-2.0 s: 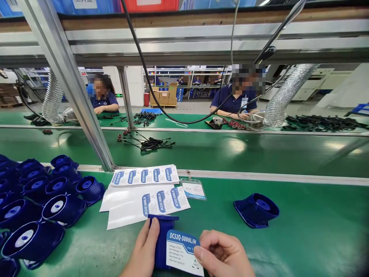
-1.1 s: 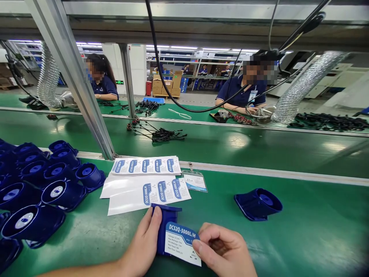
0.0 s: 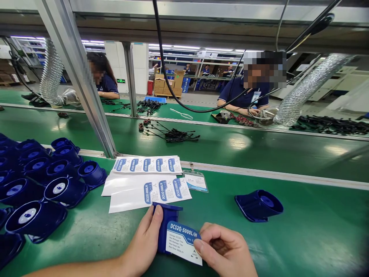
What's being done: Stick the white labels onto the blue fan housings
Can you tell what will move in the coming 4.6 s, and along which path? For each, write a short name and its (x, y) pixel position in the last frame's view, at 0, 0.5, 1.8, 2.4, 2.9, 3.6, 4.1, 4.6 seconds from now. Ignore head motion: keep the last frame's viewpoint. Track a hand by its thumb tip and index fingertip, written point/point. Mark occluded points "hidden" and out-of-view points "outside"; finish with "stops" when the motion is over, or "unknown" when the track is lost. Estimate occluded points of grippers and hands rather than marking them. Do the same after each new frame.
right hand: (193, 238)/(201, 251) (192, 237)/(199, 250) (192, 236)/(199, 248) (192, 236)/(200, 249) (191, 234)/(200, 248) (191, 234)/(199, 248) (192, 236)/(200, 250) (203, 239)/(209, 252)

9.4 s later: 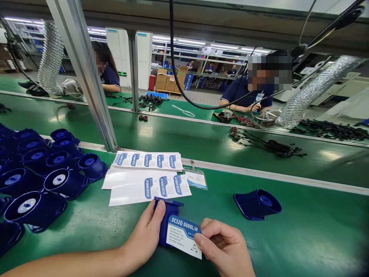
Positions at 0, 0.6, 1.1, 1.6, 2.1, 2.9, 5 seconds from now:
blue fan housing: (166, 222) (166, 222) (166, 222) (166, 222) (166, 222) (166, 222) (176, 226)
white and blue label: (184, 236) (184, 237) (184, 236) (184, 235) (184, 235) (184, 235) (189, 243)
right hand: (194, 234)/(201, 246) (195, 234)/(201, 245) (195, 234)/(200, 246) (194, 233)/(200, 245) (194, 233)/(200, 245) (193, 230)/(200, 243) (176, 258)/(181, 212)

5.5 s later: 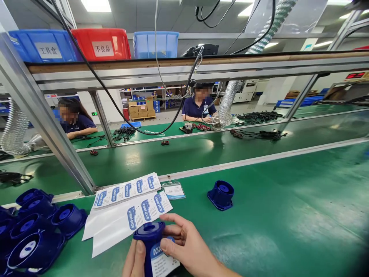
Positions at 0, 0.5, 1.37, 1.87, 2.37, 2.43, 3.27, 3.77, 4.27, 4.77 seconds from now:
blue fan housing: (153, 248) (160, 238) (157, 249) (157, 250) (157, 252) (157, 253) (156, 255) stops
white and blue label: (164, 258) (165, 236) (161, 248) (162, 250) (162, 252) (161, 253) (161, 253) (161, 255) (160, 254) (161, 258)
right hand: (159, 246)/(161, 220) (168, 269)/(161, 236) (165, 266)/(157, 228) (164, 272)/(159, 230) (167, 276)/(161, 232) (167, 276)/(162, 232) (164, 273)/(162, 234) (163, 272)/(159, 237) (161, 273)/(157, 242) (162, 260)/(160, 242)

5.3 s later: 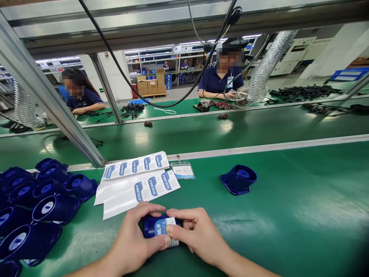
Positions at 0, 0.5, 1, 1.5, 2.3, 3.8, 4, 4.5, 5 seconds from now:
blue fan housing: (160, 229) (164, 238) (161, 236) (161, 237) (160, 239) (168, 254) (160, 229) (156, 230) (156, 228)
white and blue label: (166, 230) (168, 238) (167, 238) (165, 238) (165, 238) (169, 262) (161, 231) (154, 233) (155, 234)
left hand: (169, 238)/(165, 212) (166, 220)/(165, 205) (162, 217)/(162, 206) (148, 213)/(158, 200) (145, 221)/(154, 200) (130, 227)/(142, 201) (138, 209)/(145, 193) (152, 222)/(141, 195) (145, 212)/(144, 189)
right hand: (164, 225)/(163, 216) (165, 262)/(162, 219) (159, 247)/(168, 227) (156, 258)/(153, 215) (153, 261)/(155, 231) (173, 243)/(154, 219) (174, 228)/(156, 200) (166, 236)/(160, 202) (168, 234)/(161, 201)

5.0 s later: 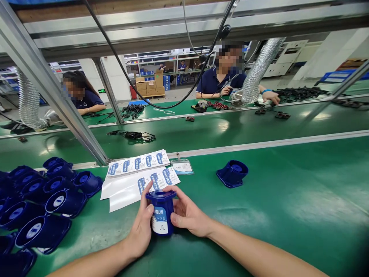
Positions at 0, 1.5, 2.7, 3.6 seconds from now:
blue fan housing: (161, 212) (161, 212) (211, 191) (226, 184)
white backing sheet with labels: (144, 188) (144, 188) hidden (163, 205)
right hand: (171, 218)/(164, 193) (165, 222)/(163, 195) (204, 190)/(196, 180) (176, 202)/(172, 206)

